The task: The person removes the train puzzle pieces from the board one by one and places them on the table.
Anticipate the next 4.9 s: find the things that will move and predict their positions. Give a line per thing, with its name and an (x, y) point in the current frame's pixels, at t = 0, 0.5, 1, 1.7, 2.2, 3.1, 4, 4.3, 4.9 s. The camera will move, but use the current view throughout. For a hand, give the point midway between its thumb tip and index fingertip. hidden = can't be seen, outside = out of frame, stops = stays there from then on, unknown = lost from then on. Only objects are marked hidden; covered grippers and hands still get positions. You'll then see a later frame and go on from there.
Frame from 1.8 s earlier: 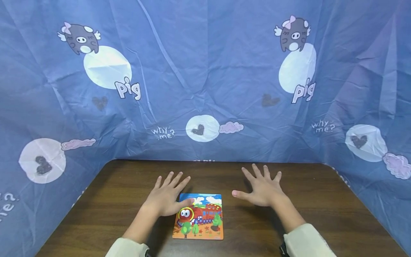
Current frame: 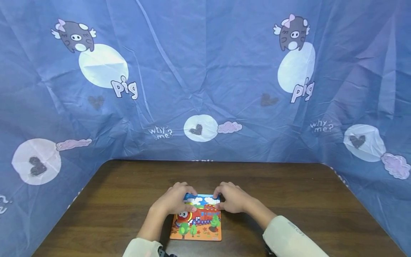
puzzle piece with cloud and red train roof: (211, 204) (211, 204) (211, 204) (211, 204) (210, 203) (212, 196) (243, 184) (258, 182) (272, 186)
left hand: (195, 199) (187, 198) stops
right hand: (212, 199) (212, 200) (210, 201) (211, 200) (209, 199) (214, 187) (242, 176) (257, 176) (271, 180)

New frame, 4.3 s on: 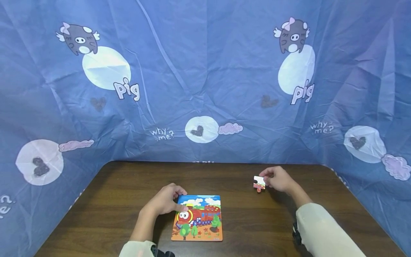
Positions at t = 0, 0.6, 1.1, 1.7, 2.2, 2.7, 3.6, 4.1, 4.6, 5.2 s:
puzzle piece with cloud and red train roof: (259, 183) (273, 187) stops
right hand: (258, 177) (272, 181) (272, 181) (265, 176) (247, 173) (230, 178) (207, 200) (203, 203) stops

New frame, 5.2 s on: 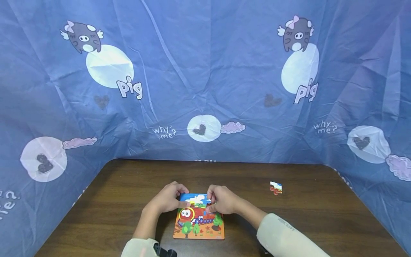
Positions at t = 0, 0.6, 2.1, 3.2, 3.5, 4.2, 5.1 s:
puzzle piece with blue sky and two side tabs: (202, 200) (201, 200) (229, 184) (258, 181) stops
right hand: (206, 201) (207, 196) (232, 178) (258, 177) (258, 178) (259, 177) (228, 177)

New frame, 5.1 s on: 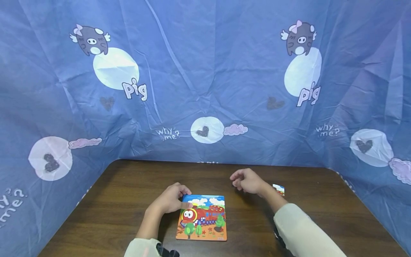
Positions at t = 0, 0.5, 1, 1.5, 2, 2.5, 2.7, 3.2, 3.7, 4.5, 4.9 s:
puzzle piece with sky, greenery and bottom tab: (191, 203) (191, 203) (191, 203) (191, 203) (191, 203) (190, 203) (190, 203) (191, 203) (192, 202) (211, 191) (222, 185)
right hand: (230, 179) (209, 191) (198, 197) (194, 203) (194, 204) (194, 205) (194, 205) (194, 205) (196, 201) (213, 191) (224, 186)

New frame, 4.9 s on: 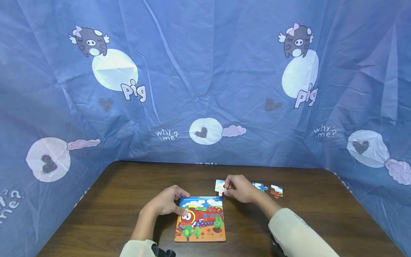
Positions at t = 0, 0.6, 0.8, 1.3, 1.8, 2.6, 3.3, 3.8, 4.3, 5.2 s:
puzzle piece with sky, greenery and bottom tab: (220, 186) (235, 184) (238, 186) stops
right hand: (223, 187) (237, 185) (240, 186) (240, 186) (240, 185) (227, 196) (214, 212) stops

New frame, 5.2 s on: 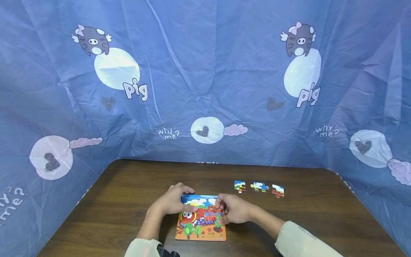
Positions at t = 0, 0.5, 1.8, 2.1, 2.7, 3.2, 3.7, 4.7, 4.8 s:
puzzle piece with red carriage and green treetop: (215, 217) (214, 216) (214, 216) (214, 215) (214, 216) (215, 213) (224, 208) (259, 209) (264, 208)
right hand: (216, 212) (215, 211) (213, 211) (211, 213) (213, 211) (215, 204) (224, 199) (258, 201) (262, 200)

